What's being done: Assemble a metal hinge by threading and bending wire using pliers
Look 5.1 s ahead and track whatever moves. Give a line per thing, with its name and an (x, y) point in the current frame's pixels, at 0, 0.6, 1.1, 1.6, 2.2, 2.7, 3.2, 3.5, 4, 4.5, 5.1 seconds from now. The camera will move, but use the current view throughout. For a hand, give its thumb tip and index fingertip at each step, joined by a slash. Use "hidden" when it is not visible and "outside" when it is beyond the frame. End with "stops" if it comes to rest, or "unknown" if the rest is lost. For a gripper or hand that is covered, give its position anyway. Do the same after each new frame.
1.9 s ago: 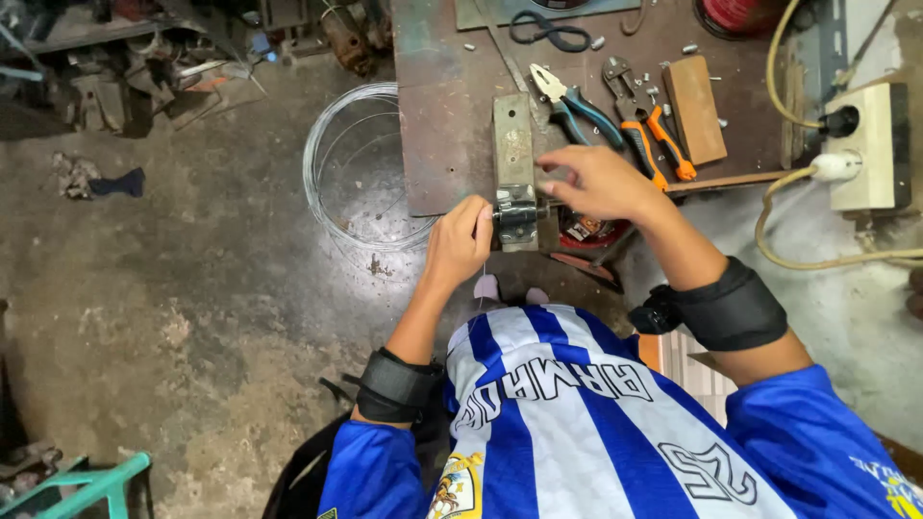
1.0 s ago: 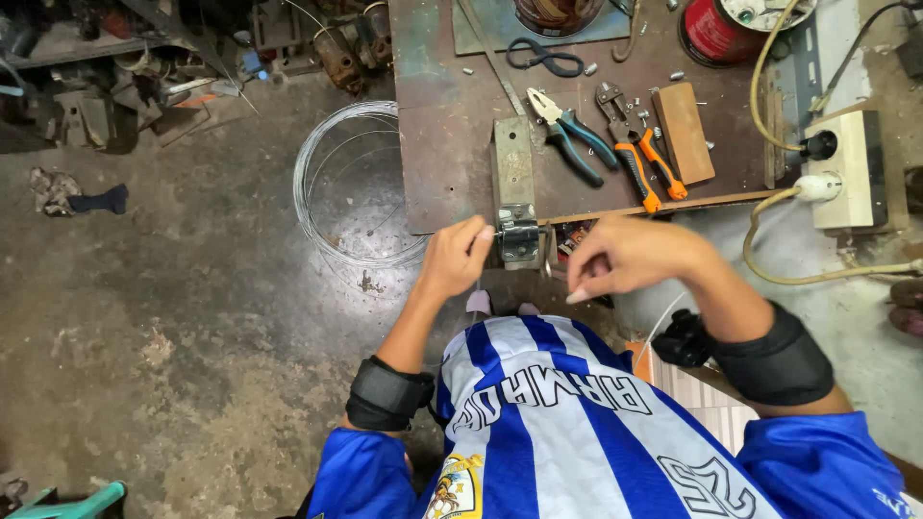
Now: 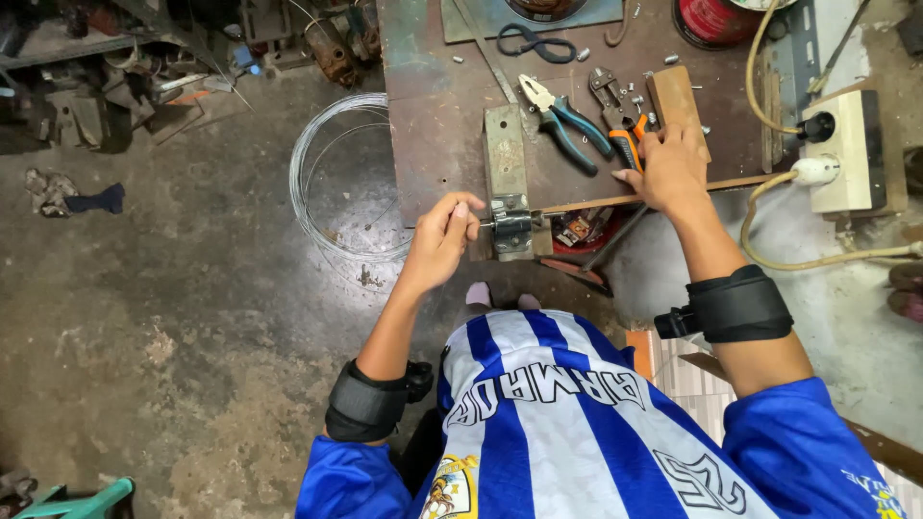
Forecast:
orange-handled cutting pliers: (623, 130) (621, 143) (608, 205) (592, 204) (585, 209) (584, 210) (584, 207) (606, 167) (643, 115) (630, 122) (620, 123)
thin silver wire: (464, 238) (464, 231) (501, 206) (495, 208) (497, 212) (499, 211) (507, 197) (546, 130) (517, 135) (466, 177) (458, 219)
left hand: (465, 206)/(480, 207) (473, 191)/(487, 185) (521, 162)/(542, 138) (513, 166)/(535, 140) (515, 169)/(538, 148) (516, 173)/(536, 152) (538, 158)/(553, 130) (546, 134)/(547, 139) (510, 149)/(518, 145) (462, 198)/(472, 175) (459, 230)/(458, 208)
right hand: (619, 175)/(648, 147) (631, 175)/(653, 169) (611, 245)/(620, 234) (602, 241)/(605, 230) (603, 243)/(603, 239) (594, 240)/(596, 235) (580, 236)/(592, 220) (604, 198)/(615, 187) (648, 149)/(652, 139) (629, 156)/(634, 129) (619, 172)/(629, 135)

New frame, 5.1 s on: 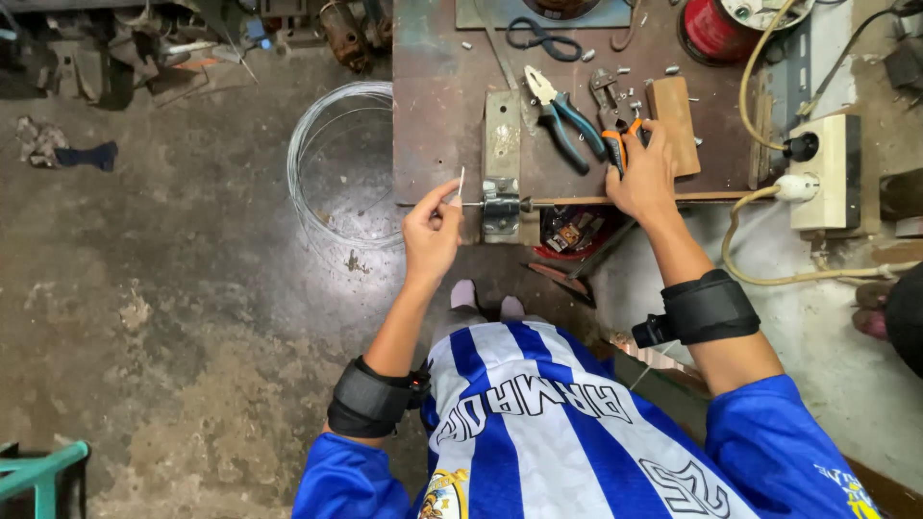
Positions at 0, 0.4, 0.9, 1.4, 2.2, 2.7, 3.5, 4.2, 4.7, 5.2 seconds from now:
thin silver wire: (459, 193) (470, 212) (479, 209) (483, 219) (490, 260) (492, 260) (495, 240) stops
metal crank handle: (537, 225) (537, 225) (541, 213) (549, 200) (544, 185) (548, 178) stops
left hand: (459, 203)/(460, 183) (470, 219)/(469, 199) (478, 212)/(478, 201) (478, 215)/(481, 194) (495, 223)/(490, 200) (501, 227)/(499, 201) (498, 209)/(499, 189) stops
right hand: (613, 172)/(624, 138) (608, 174)/(622, 142) (541, 217)/(537, 200) (558, 206)/(548, 201) (553, 183)/(548, 180) (554, 162)/(552, 162) (552, 181)/(550, 178) (555, 170)/(552, 163) stops

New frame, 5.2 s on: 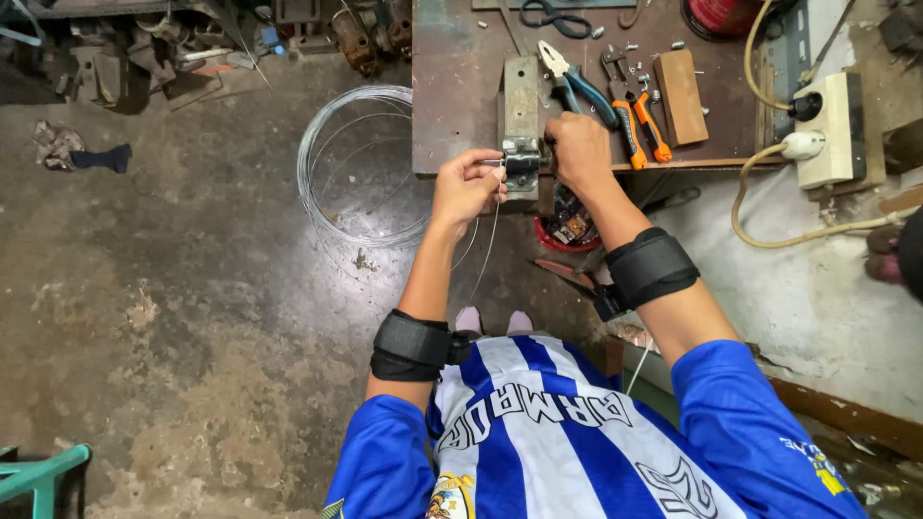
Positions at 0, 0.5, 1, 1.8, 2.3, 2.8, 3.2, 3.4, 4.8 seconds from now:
thin silver wire: (498, 209) (497, 212) (495, 212) (492, 213) (492, 210) (494, 217) (494, 194) (497, 196) (492, 189)
metal crank handle: (551, 144) (551, 142) (549, 139) (548, 219) (562, 209) (563, 207) (568, 187) (571, 191) (564, 198)
right hand: (556, 144)/(551, 140) (557, 142)/(550, 134) (558, 136)/(551, 134) (553, 227)/(552, 217) (569, 223)/(565, 204) (571, 218)/(567, 201) (577, 204)/(571, 185) (585, 202)/(574, 184) (571, 215)/(569, 199)

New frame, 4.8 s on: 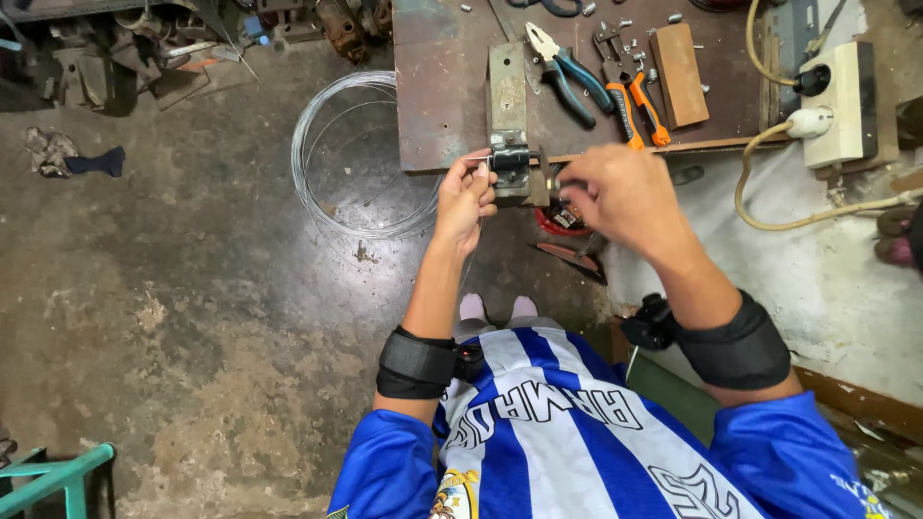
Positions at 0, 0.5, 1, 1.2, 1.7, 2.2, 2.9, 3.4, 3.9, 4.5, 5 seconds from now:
metal crank handle: (558, 185) (556, 120) (540, 110) (538, 139) (541, 199) (547, 218) (554, 135) (556, 181) (558, 178) (559, 165) (560, 152)
left hand: (485, 167)/(489, 154) (485, 171)/(490, 160) (486, 173)/(491, 166) (488, 173)/(491, 169) (488, 174)/(491, 169) (483, 176)/(485, 169) (487, 179)/(489, 172) (483, 176)/(489, 174) stops
right hand: (567, 202)/(564, 185) (556, 132)/(564, 106) (554, 132)/(540, 99) (553, 152)/(537, 127) (547, 208)/(545, 197) (556, 229)/(553, 215) (567, 142)/(565, 128) (566, 187)/(564, 170) (570, 191)/(567, 168) (570, 179)/(571, 161) (573, 159)/(570, 148)

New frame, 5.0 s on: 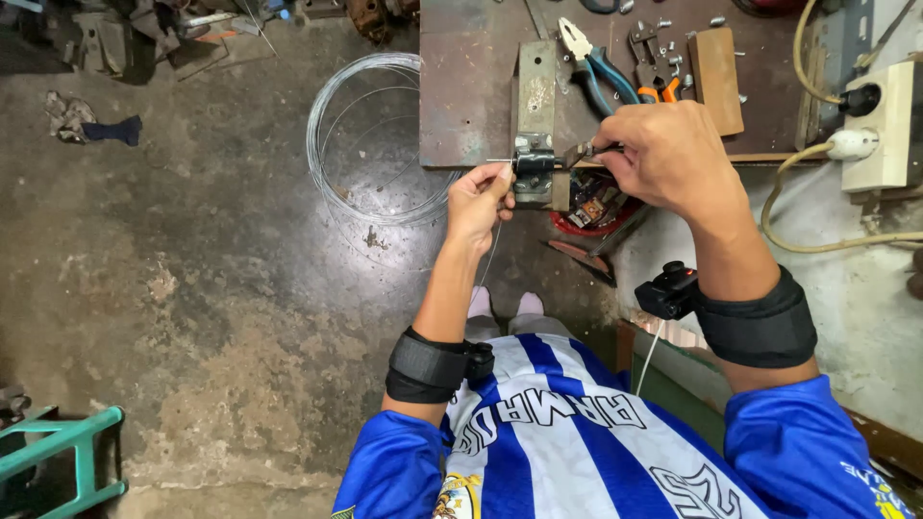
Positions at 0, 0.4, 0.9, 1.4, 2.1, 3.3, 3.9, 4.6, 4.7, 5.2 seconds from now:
metal crank handle: (590, 150) (589, 124) (566, 220) (583, 160) (589, 128) (587, 116) (582, 105) (571, 107) (570, 114) (567, 151)
right hand: (604, 157)/(602, 146) (604, 135)/(604, 118) (583, 236)/(581, 218) (595, 169)/(597, 153) (599, 135)/(604, 120) (599, 123)/(602, 110) (591, 108)/(599, 97) (580, 109)/(581, 96) (579, 116)/(579, 103) (576, 155)/(573, 143)

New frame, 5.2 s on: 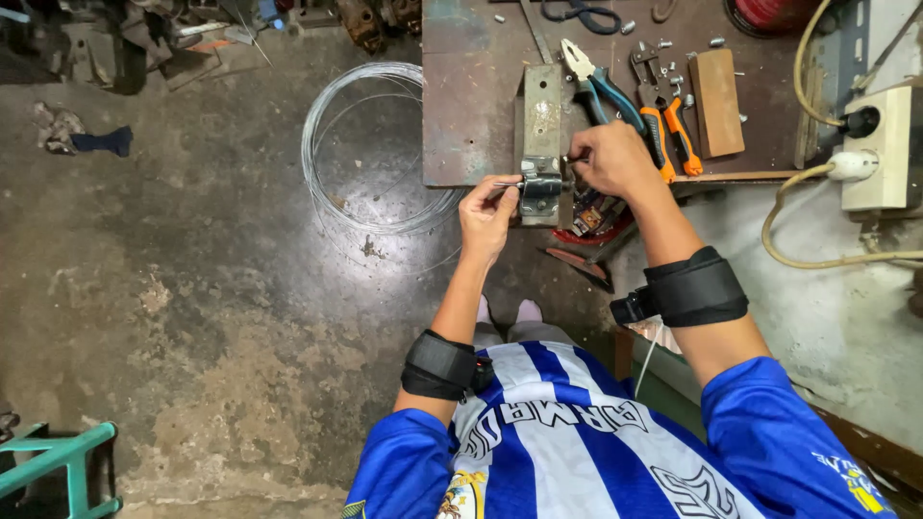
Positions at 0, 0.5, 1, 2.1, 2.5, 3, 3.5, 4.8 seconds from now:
metal crank handle: (571, 160) (577, 244) (593, 123) (588, 117) (564, 201) (581, 109) (565, 226) (578, 231)
left hand: (517, 189)/(519, 179) (514, 183)/(517, 173) (511, 182)/(517, 181) (505, 176)/(513, 179) stops
right hand: (580, 163)/(577, 152) (587, 254)/(588, 243) (600, 132)/(605, 108) (600, 130)/(596, 114) (580, 210)/(580, 202) (597, 120)/(594, 102) (582, 235)/(574, 222) (597, 245)/(587, 230)

